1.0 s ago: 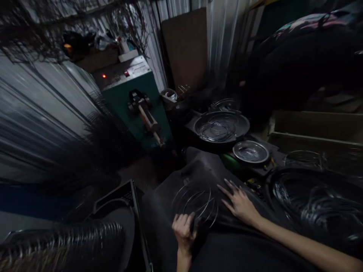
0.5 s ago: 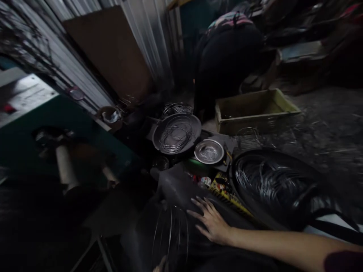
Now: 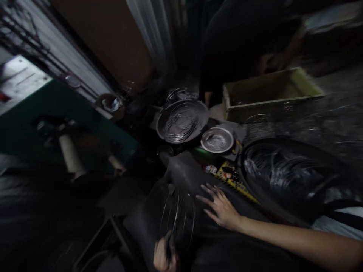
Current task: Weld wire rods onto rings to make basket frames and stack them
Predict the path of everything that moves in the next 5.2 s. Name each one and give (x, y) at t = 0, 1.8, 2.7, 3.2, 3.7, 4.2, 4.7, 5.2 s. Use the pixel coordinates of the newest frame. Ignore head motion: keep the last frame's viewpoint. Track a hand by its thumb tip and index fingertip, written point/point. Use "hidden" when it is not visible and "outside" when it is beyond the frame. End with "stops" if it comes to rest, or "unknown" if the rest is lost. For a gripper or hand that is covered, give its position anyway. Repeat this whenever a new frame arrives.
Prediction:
round wire basket frame: (178, 219) (156, 217) (160, 208) (153, 212) (146, 227) (158, 211) (154, 208) (154, 202)
U-shaped wire rod: hidden hidden hidden (161, 120) (123, 184) (137, 180) stops
left hand: (168, 240)/(171, 237) (159, 231)/(143, 220) (152, 221)/(142, 209) (143, 223)/(131, 210) (140, 212)/(149, 204) (164, 217)/(146, 203) (155, 223)/(136, 208) (153, 211)/(141, 200)

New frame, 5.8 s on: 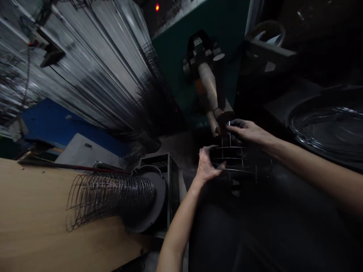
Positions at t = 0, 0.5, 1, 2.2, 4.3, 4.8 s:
round wire basket frame: (233, 162) (229, 154) (229, 152) stops
U-shaped wire rod: (230, 130) (228, 131) (223, 141) hidden hidden hidden
left hand: (225, 164)/(217, 148) (224, 156)/(214, 141) (222, 152)/(209, 137) (222, 149)/(204, 133) (223, 153)/(202, 132) (195, 177)/(187, 170)
right hand: (224, 127)/(227, 127) (223, 123)/(227, 122) (217, 123)/(228, 122) (219, 120)/(222, 121) unknown

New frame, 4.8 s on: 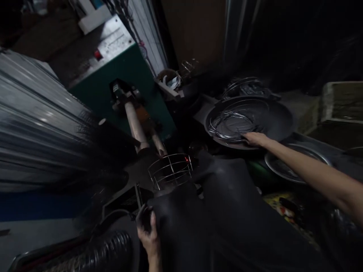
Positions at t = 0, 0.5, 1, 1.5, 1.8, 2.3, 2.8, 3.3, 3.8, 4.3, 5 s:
round wire basket frame: (171, 172) (171, 172) (171, 172) (171, 172) (171, 172) (174, 171) (171, 171) (169, 172) (171, 171) (184, 188) (208, 219)
U-shaped wire rod: hidden (256, 94) (239, 83) (194, 126) (178, 136) (166, 137) (164, 154) (163, 166) (164, 155) (170, 162) (181, 172)
left hand: (153, 212)/(146, 207) (159, 212)/(154, 207) (221, 171)/(216, 153) (208, 169)/(213, 163) (198, 173)/(205, 174) (165, 175)/(148, 160) (161, 176)/(142, 168) (159, 175)/(139, 167) (157, 173)/(145, 163) (218, 239)/(213, 219) (183, 186)/(188, 178)
right hand: (238, 129)/(241, 131) (274, 99)/(270, 98) (240, 92)/(247, 96) unknown

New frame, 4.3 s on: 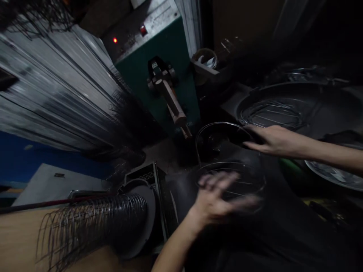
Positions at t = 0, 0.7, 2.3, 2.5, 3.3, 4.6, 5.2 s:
round wire basket frame: (207, 165) (227, 194) (203, 161) (200, 156) (194, 147) (193, 148) (216, 170)
U-shaped wire rod: hidden (203, 150) (195, 127) (194, 128) hidden hidden (210, 132)
U-shaped wire rod: (197, 140) (206, 150) (200, 126) (198, 125) hidden hidden (213, 132)
left hand: (240, 205)/(241, 186) (210, 159)/(213, 156) (203, 164)/(189, 154) (201, 159)/(186, 148) (195, 149)/(181, 138) (189, 149)/(173, 141) (199, 180)/(193, 161)

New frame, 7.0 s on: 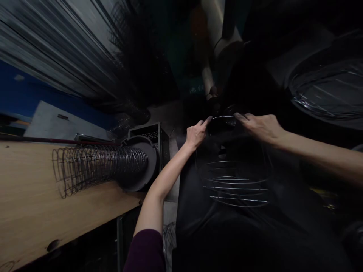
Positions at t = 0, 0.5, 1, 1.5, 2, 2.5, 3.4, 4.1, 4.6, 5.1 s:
round wire basket frame: (235, 185) (238, 188) (236, 194) (238, 185) (238, 182) (231, 180) (235, 176) (204, 156) (222, 132) (199, 129)
U-shaped wire rod: (222, 116) (224, 116) (219, 115) (217, 96) (219, 97) (215, 97) (224, 97) (247, 85) (267, 85) (238, 95)
U-shaped wire rod: (225, 117) (227, 117) (222, 116) (220, 97) (221, 97) (217, 97) (227, 98) (252, 87) (268, 95) (240, 101)
left hand: (203, 129)/(211, 118) (205, 127)/(213, 117) (207, 123)/(213, 116) (203, 105)/(207, 102) (204, 103)/(209, 99) (204, 102)/(202, 103) (203, 105)/(204, 104) (181, 145)/(183, 148) (188, 121)/(193, 130) (180, 125)/(185, 127)
right hand: (245, 122)/(236, 114) (244, 122)/(232, 115) (239, 118)/(226, 111) (237, 100)/(225, 95) (234, 98)/(223, 94) (224, 96)/(226, 96) (251, 101)/(245, 107) (328, 125)/(302, 123) outside unknown

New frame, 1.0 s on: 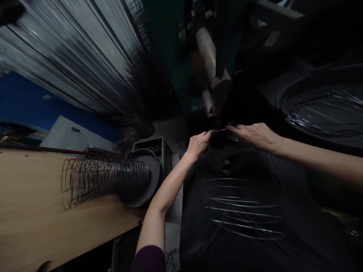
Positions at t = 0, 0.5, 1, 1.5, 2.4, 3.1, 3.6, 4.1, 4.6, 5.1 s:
round wire basket frame: (241, 209) (242, 199) (242, 195) (236, 194) (239, 189) (207, 169) (223, 145) (202, 142) (195, 141) (194, 141)
U-shaped wire rod: (220, 130) (217, 114) (219, 114) (215, 114) (223, 115) (243, 105) (260, 106) (235, 113) (224, 114) (221, 114)
U-shaped wire rod: (222, 131) (220, 115) (221, 115) (217, 115) (226, 116) (247, 107) (261, 115) (237, 119) (226, 120) (222, 121)
left hand: (209, 137)/(214, 131) (204, 122)/(208, 118) (206, 119)/(210, 116) (206, 119)/(204, 119) (205, 121)/(206, 121) (185, 157)/(187, 160) (192, 135)/(196, 143) (185, 138)/(189, 140) (179, 139)/(185, 141) (178, 137)/(184, 140)
right hand: (238, 133)/(226, 127) (235, 118)/(224, 113) (232, 116)/(222, 112) (223, 114)/(225, 114) (246, 119)/(242, 124) (319, 141)/(297, 139) outside unknown

